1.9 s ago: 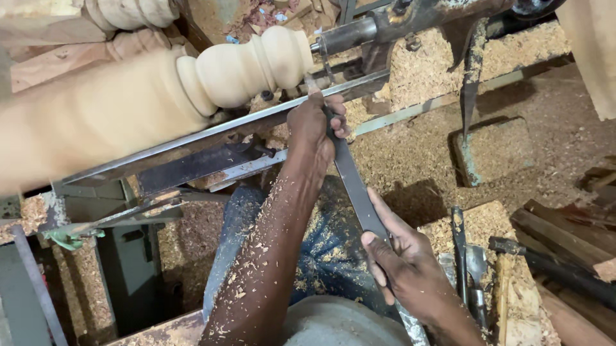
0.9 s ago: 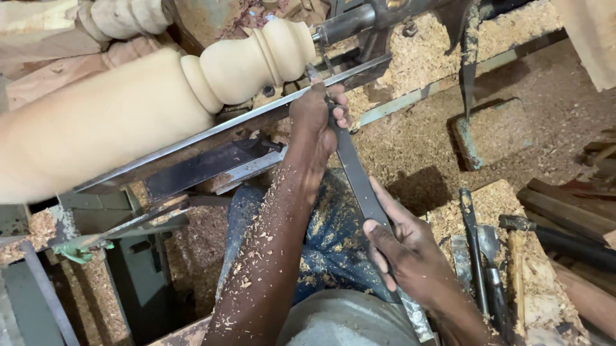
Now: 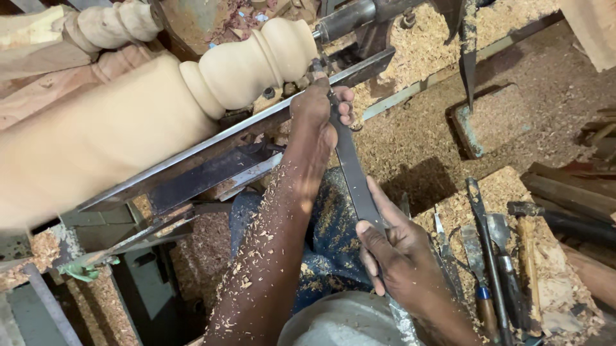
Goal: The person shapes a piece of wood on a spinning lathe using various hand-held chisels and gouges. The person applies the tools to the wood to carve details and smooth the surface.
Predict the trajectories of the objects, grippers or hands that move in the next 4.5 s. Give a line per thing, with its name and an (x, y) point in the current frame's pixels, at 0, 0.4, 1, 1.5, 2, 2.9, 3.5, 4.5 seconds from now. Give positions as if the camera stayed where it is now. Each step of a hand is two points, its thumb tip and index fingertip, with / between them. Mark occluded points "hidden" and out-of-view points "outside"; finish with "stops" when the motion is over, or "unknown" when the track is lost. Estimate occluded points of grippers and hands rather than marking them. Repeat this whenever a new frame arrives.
long flat steel chisel: (363, 202) (355, 204) (379, 195) (384, 191) (372, 196) (357, 203) (383, 196) (382, 177)
right hand: (358, 229)/(367, 177) (348, 232)/(361, 179) (381, 222)/(382, 173) (392, 219)/(386, 170) (372, 222)/(376, 170) (355, 234)/(367, 182) (387, 224)/(388, 176) (393, 205)/(392, 163)

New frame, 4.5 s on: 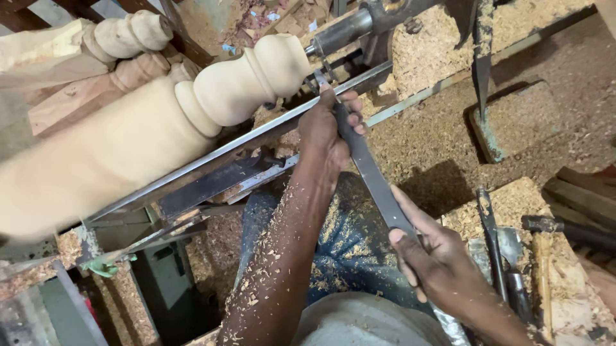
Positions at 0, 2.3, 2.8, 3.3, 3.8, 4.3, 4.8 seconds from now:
long flat steel chisel: (383, 200) (488, 280) (483, 266) stops
right hand: (391, 234)/(394, 186) (477, 305)/(480, 297) outside (596, 320)/(601, 318) (493, 264)/(500, 249) (558, 307)/(574, 293) (502, 297)/(507, 293)

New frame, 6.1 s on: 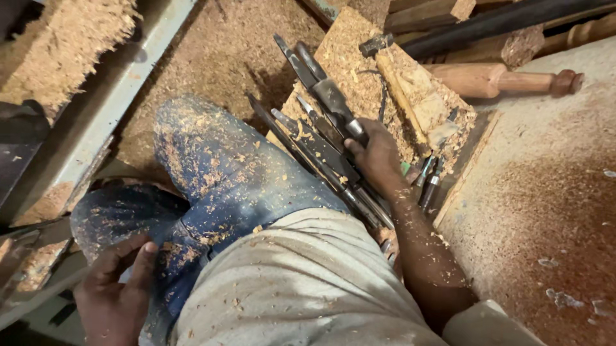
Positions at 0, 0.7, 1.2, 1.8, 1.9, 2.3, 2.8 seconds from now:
left hand: (150, 248)/(142, 240) outside/(140, 344) outside outside outside outside outside
right hand: (351, 139)/(360, 122) (412, 116)/(424, 114) (229, 153)/(229, 139) (223, 139)/(216, 123) (223, 139)/(214, 122) (227, 141)/(213, 123) (190, 226)/(185, 192)

